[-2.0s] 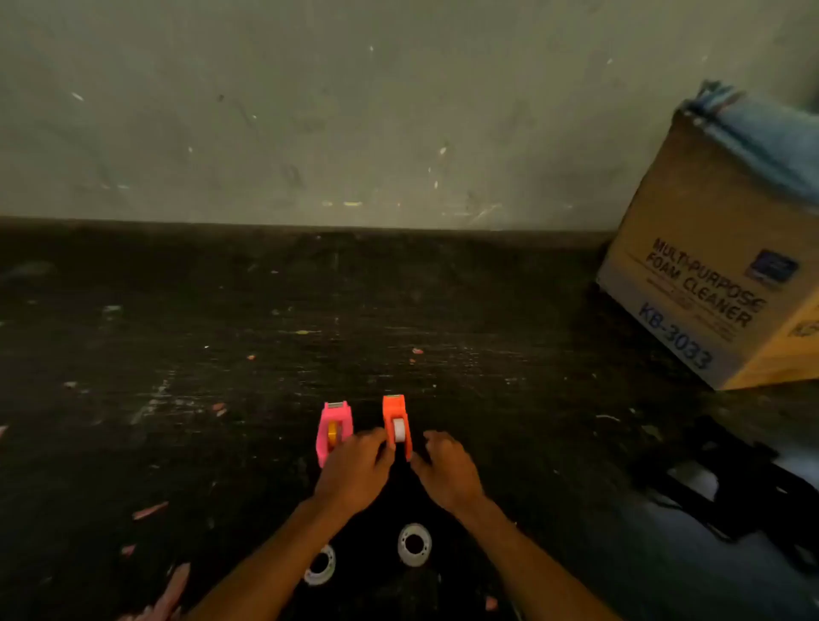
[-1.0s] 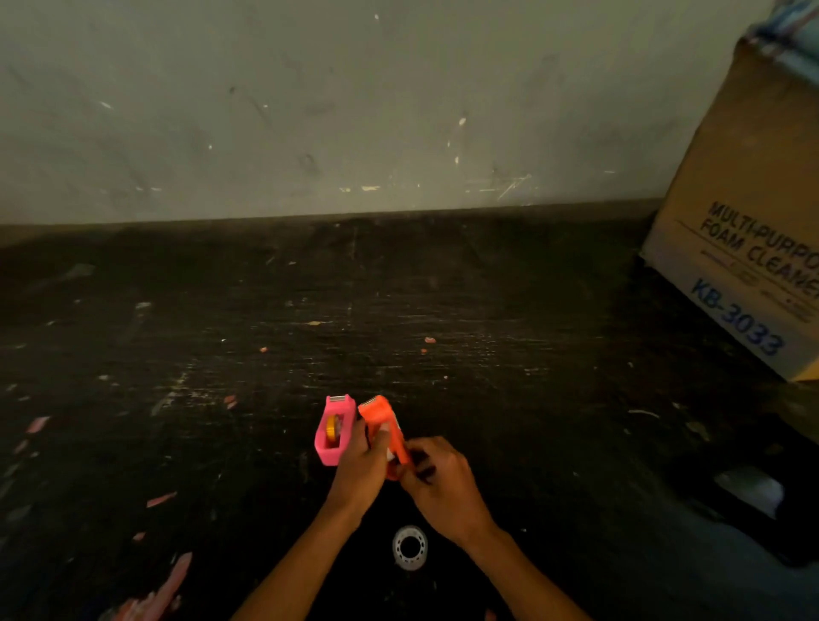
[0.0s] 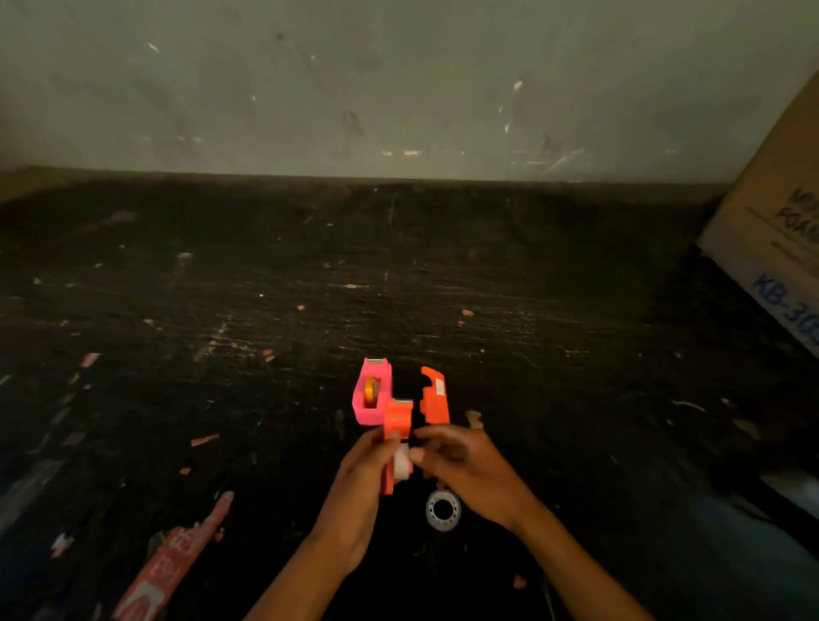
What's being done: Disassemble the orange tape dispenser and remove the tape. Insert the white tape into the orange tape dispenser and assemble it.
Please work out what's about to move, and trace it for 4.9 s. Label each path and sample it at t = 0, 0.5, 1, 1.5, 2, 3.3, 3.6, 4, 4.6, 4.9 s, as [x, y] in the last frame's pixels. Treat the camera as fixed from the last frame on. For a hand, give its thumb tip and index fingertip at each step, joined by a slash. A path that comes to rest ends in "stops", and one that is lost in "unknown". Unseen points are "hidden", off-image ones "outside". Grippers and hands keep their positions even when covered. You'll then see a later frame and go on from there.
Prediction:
orange tape dispenser body: [395, 433] [415, 449] [393, 458] [400, 446] [362, 430] [407, 407] [403, 394] [408, 407] [409, 422] [414, 429]
orange dispenser side cover: [435, 397] [435, 397] [435, 397] [435, 397] [425, 385] [426, 426] [418, 412] [425, 421] [423, 447] [432, 442]
thin white tape roll: [402, 462] [490, 508] [481, 516] [473, 523] stops
white tape roll: [443, 510] [443, 510] [434, 496] [412, 469] [361, 426] [411, 435] [401, 419] [403, 434] [410, 445] [418, 450]
left hand: [398, 438]/[413, 435] [416, 445]/[425, 447] [391, 456]/[396, 441] [398, 454]/[402, 438] [352, 414]/[373, 416] [395, 414]/[412, 402] [394, 396]/[400, 379] [393, 391]/[404, 375] [406, 397]/[410, 368] [436, 427]/[418, 371]
right hand: [412, 454]/[407, 443] [482, 515]/[485, 487] [428, 504]/[425, 480] [412, 473]/[401, 456] [418, 401]/[429, 392] [420, 438]/[412, 404] [413, 424]/[407, 391] [412, 415]/[404, 388] [417, 403]/[407, 393] [424, 377]/[413, 375]

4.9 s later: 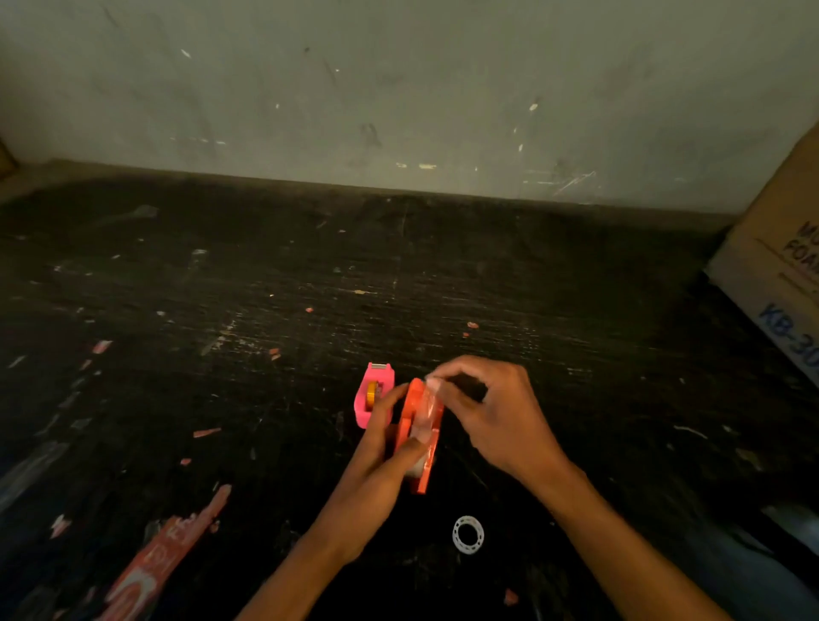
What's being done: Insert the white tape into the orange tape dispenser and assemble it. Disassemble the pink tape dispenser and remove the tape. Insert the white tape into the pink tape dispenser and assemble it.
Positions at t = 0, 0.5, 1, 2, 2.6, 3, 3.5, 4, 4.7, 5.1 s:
orange tape dispenser body: [416, 431] [420, 440] [424, 417] [446, 391] stops
orange dispenser side cover: [433, 446] [438, 449] [437, 427] [448, 402] stops
white tape roll: [418, 452] [424, 451] [427, 431] [439, 399] stops
white tape roll: [342, 514] [342, 514] [342, 514] [342, 514] [342, 514] [342, 514] [342, 514] [342, 514] [306, 478] [305, 471]
yellow tape roll: [371, 394] [371, 394] [371, 394] [372, 391] [372, 398] [371, 404] [389, 485] [384, 518] hidden hidden
small translucent tape spindle: hidden hidden hidden hidden hidden [363, 403] [321, 447] [279, 491] [295, 477] [288, 469]
left hand: [438, 431]/[423, 375] [439, 451]/[419, 380] [436, 411]/[415, 401] [392, 404]/[383, 376] [388, 420]/[380, 391] [349, 407]/[372, 409] [330, 480]/[349, 478] [270, 486]/[287, 478] [287, 482]/[300, 461] [279, 467]/[295, 454]
right hand: [429, 382]/[418, 379] [432, 389]/[426, 387] [448, 420]/[435, 416] [463, 382]/[458, 368] [378, 374]/[385, 374] [366, 396]/[364, 396] [383, 499]/[375, 479] [357, 515]/[356, 490] [296, 501]/[312, 441] [293, 497]/[309, 433]

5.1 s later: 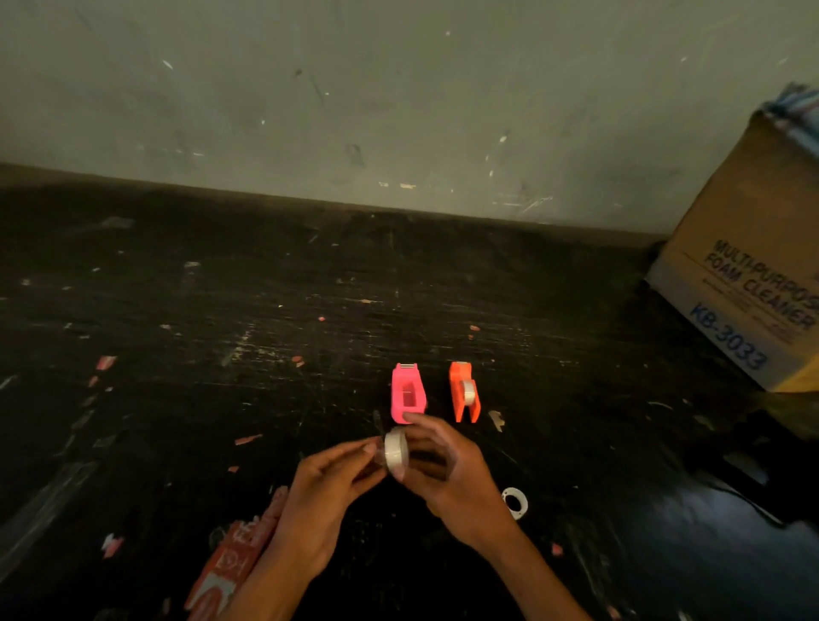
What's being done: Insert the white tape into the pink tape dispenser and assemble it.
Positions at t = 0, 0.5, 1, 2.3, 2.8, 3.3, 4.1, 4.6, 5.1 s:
white tape roll: [395, 451] [402, 445] [408, 423] [411, 385] [409, 387] [406, 392] stops
small translucent tape spindle: [381, 451] [387, 441] [398, 419] hidden hidden hidden hidden hidden hidden
left hand: [373, 450]/[385, 437] [377, 441]/[390, 427] [397, 421]/[410, 404] [401, 399]/[401, 381] [400, 401]/[401, 385] [399, 399]/[398, 382] [403, 398]/[406, 391] [412, 385]/[405, 394] [407, 390]/[402, 395]
right hand: [397, 471]/[400, 416] [401, 468]/[407, 410] [408, 441]/[406, 386] [409, 389]/[402, 364] [409, 382]/[400, 363] [403, 385]/[401, 371] [409, 381]/[403, 382] [406, 365]/[405, 368] [402, 363]/[401, 367]

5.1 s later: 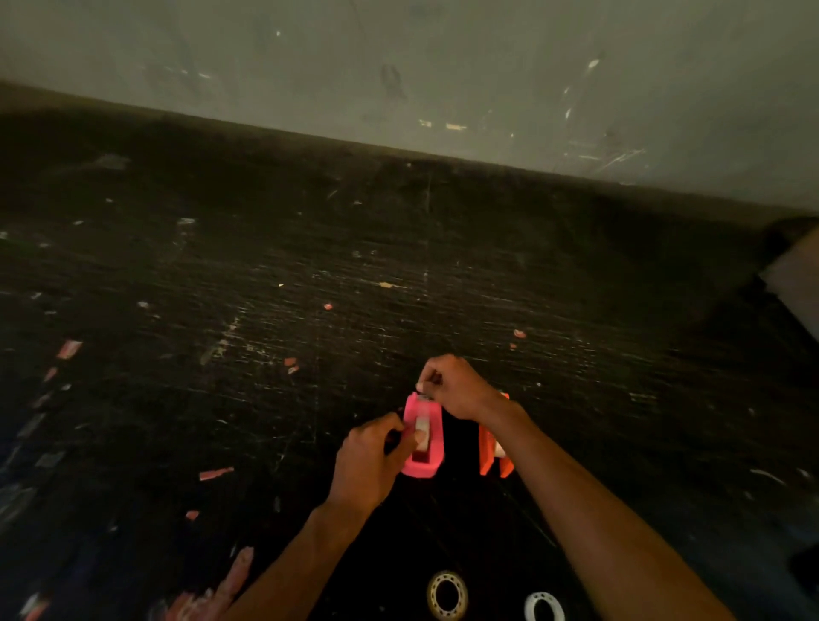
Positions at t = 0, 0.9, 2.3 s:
thin white tape roll: [544, 608] [544, 608] [329, 449]
yellow tape roll: [447, 595] [447, 595] [266, 444]
left hand: [419, 433]/[413, 435] [442, 471]/[425, 430] [276, 453]/[278, 401]
right hand: [419, 386]/[416, 390] [481, 419]/[467, 418] [328, 459]/[320, 408]

